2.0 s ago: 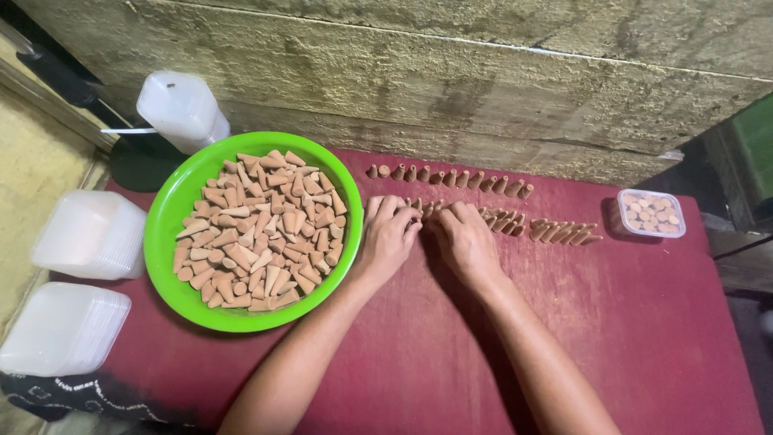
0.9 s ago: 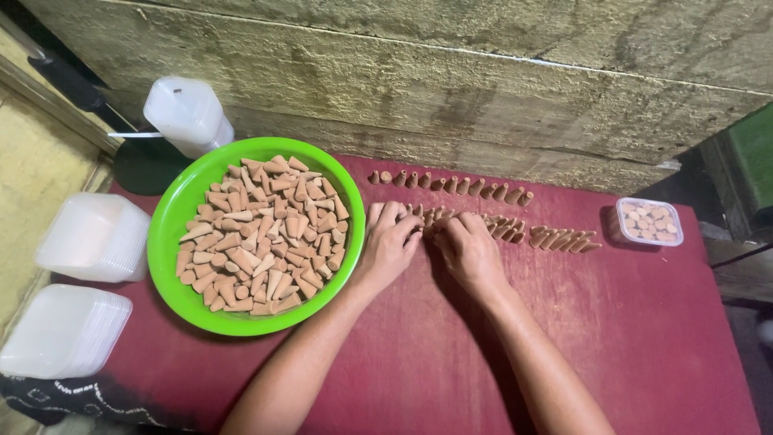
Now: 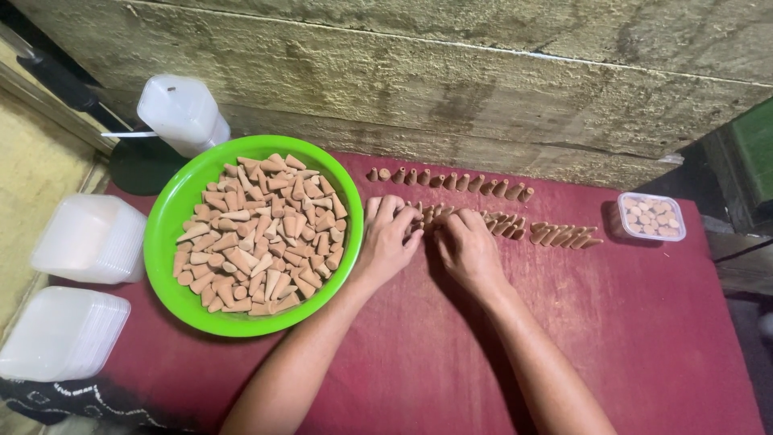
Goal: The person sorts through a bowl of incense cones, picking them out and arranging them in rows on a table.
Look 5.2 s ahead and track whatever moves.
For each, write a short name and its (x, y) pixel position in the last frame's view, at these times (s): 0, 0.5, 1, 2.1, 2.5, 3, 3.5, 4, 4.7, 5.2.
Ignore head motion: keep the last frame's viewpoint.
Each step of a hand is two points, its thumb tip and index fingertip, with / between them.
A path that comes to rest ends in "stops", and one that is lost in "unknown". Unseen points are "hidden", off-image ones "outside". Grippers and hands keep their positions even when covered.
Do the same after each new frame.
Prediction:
brown incense cone: hidden hidden hidden hidden hidden hidden (340, 188) (224, 233) stops
left hand: (419, 233)/(416, 222) (402, 284)/(391, 296) (307, 349)/(317, 341) (224, 305)/(200, 271) (277, 233)/(287, 226) (338, 192)/(337, 183) (336, 198)/(338, 194) (212, 218)/(216, 214) (201, 232)/(221, 222) (203, 233)/(222, 222)
right hand: (438, 237)/(437, 227) (462, 262)/(476, 275) (420, 277)/(405, 271) (248, 308)/(229, 279) (344, 307)/(338, 305) (338, 309)/(344, 304) (343, 305)/(343, 308) (344, 298)/(328, 304) (270, 235)/(268, 208) (315, 274)/(311, 250)

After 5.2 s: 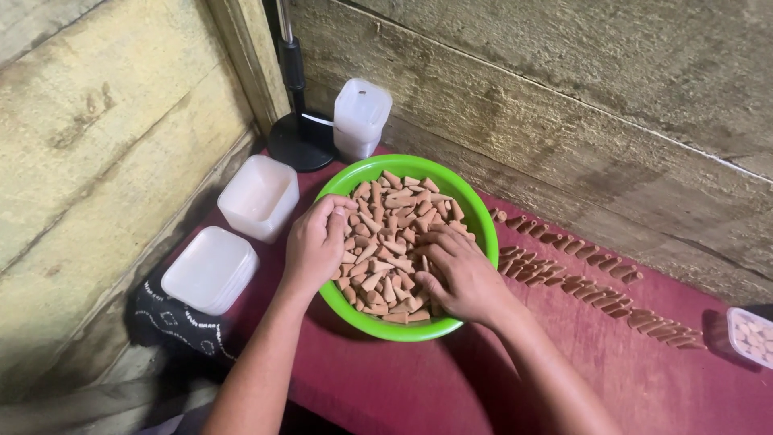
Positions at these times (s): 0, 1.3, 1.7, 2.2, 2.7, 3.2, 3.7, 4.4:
brown incense cone: (350, 211) (346, 208) (344, 210) (346, 214) (346, 214) (348, 214) (351, 215) (351, 246)
left hand: (338, 210)/(356, 205) (333, 209)/(350, 204) (334, 207)/(351, 205) (334, 211)/(350, 208) (336, 212)/(353, 210) (337, 213)/(354, 207) (340, 214)/(355, 209) (344, 256)/(346, 239)
right hand: (414, 277)/(412, 254) (391, 244)/(385, 234) (414, 225)/(417, 213) (408, 221)/(406, 213) (408, 220)/(413, 217) (387, 223)/(390, 207) (374, 217)/(379, 207) (503, 282)/(497, 276)

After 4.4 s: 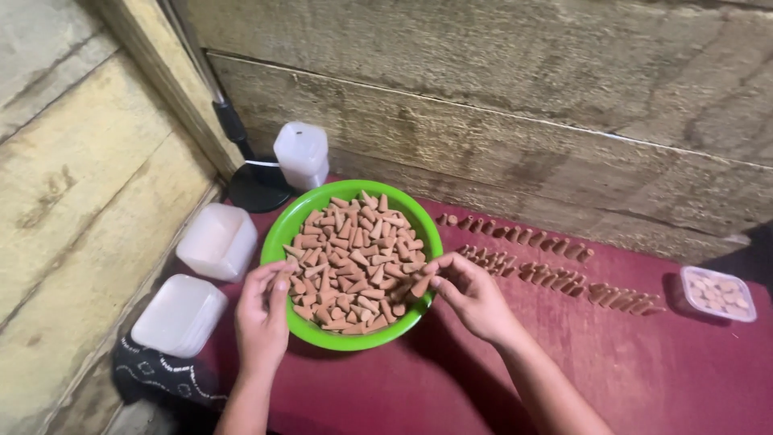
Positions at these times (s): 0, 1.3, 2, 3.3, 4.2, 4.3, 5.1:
brown incense cone: (291, 271) (500, 259) (498, 253) (489, 259) (489, 259) (489, 259) hidden
brown incense cone: (422, 285) (524, 268) (509, 256) (510, 259) (515, 266) (515, 266) hidden
left hand: (282, 280)/(284, 265) (503, 267)/(503, 262) (501, 263)/(495, 256) (487, 273)/(490, 271) (480, 298)/(469, 305) (469, 316)/(458, 326) (299, 322)/(295, 333)
right hand: (432, 277)/(425, 273) (524, 280)/(525, 270) (509, 270)/(505, 269) (508, 271)/(508, 268) (518, 288)/(522, 288) (523, 280)/(536, 304) (434, 276)/(430, 256)

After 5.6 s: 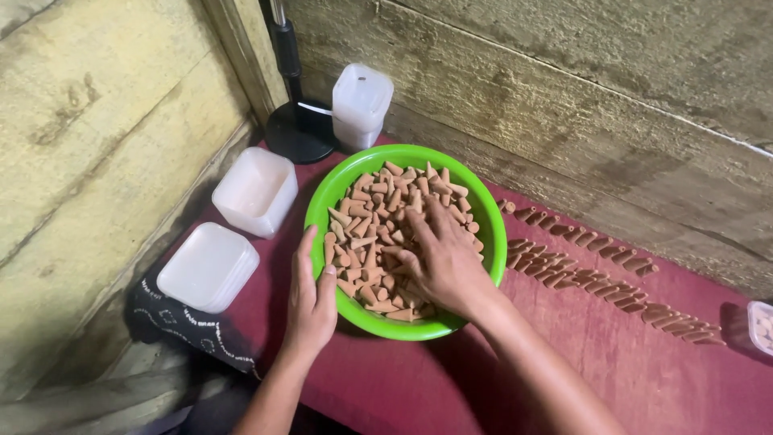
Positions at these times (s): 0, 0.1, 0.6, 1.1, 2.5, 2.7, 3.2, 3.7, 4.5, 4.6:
left hand: (328, 269)/(312, 225) (327, 268)/(317, 226) (315, 271)/(292, 231) (314, 271)/(323, 243) (307, 279)/(324, 256) (306, 281)/(324, 259) (308, 283)/(327, 267) stops
right hand: (399, 258)/(407, 212) (378, 271)/(379, 225) (406, 304)/(393, 287) (416, 216)/(418, 178) (326, 232)/(329, 203) (360, 262)/(351, 239) (377, 185)/(361, 175) (410, 192)/(400, 199) (370, 190)/(367, 184) (371, 188)/(369, 182)

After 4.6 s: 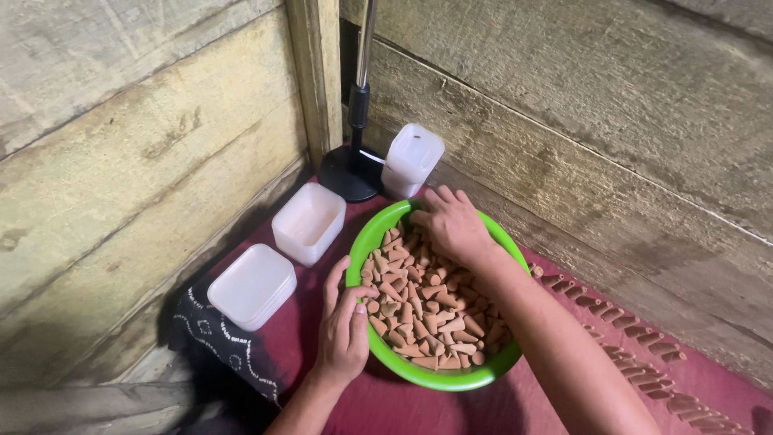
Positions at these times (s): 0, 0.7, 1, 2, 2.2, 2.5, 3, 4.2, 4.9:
brown incense cone: hidden hidden hidden (432, 234) (464, 259) (470, 292) (470, 293) (469, 294) (498, 280)
left hand: (358, 307)/(374, 299) (357, 307)/(373, 299) (357, 308)/(372, 299) (359, 307)/(373, 301) (372, 290)/(387, 288) (413, 249)/(415, 244) (427, 236)/(424, 231) (441, 235)/(442, 226) (480, 266)/(487, 248)
right hand: (418, 227)/(415, 221) (424, 229)/(421, 220) (434, 231)/(422, 224) (447, 226)/(438, 230) (469, 256)/(465, 248) (483, 288)/(473, 279) (483, 286)/(476, 280) (482, 288)/(476, 283) (520, 274)/(511, 266)

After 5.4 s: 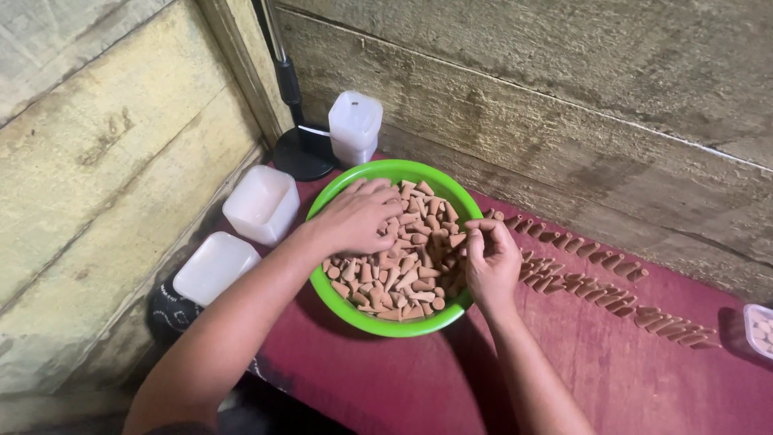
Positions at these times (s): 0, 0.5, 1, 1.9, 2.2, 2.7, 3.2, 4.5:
brown incense cone: (457, 239) (456, 239) (452, 239) (454, 236) (442, 235) (434, 236) stops
pale tan incense cone: hidden hidden hidden (398, 223) (397, 229) (382, 223) hidden hidden
left hand: (391, 241)/(392, 220) (407, 222)/(410, 214) (416, 240)/(417, 229) (394, 235)/(403, 219) (394, 238)/(400, 222) (382, 235)/(387, 214) (403, 288)/(410, 254) (373, 205)/(372, 204)
right hand: (479, 229)/(470, 223) (476, 229)/(467, 223) (474, 230)/(466, 223) (475, 227)/(467, 218) (461, 231)/(457, 220) (452, 233)/(449, 223) stops

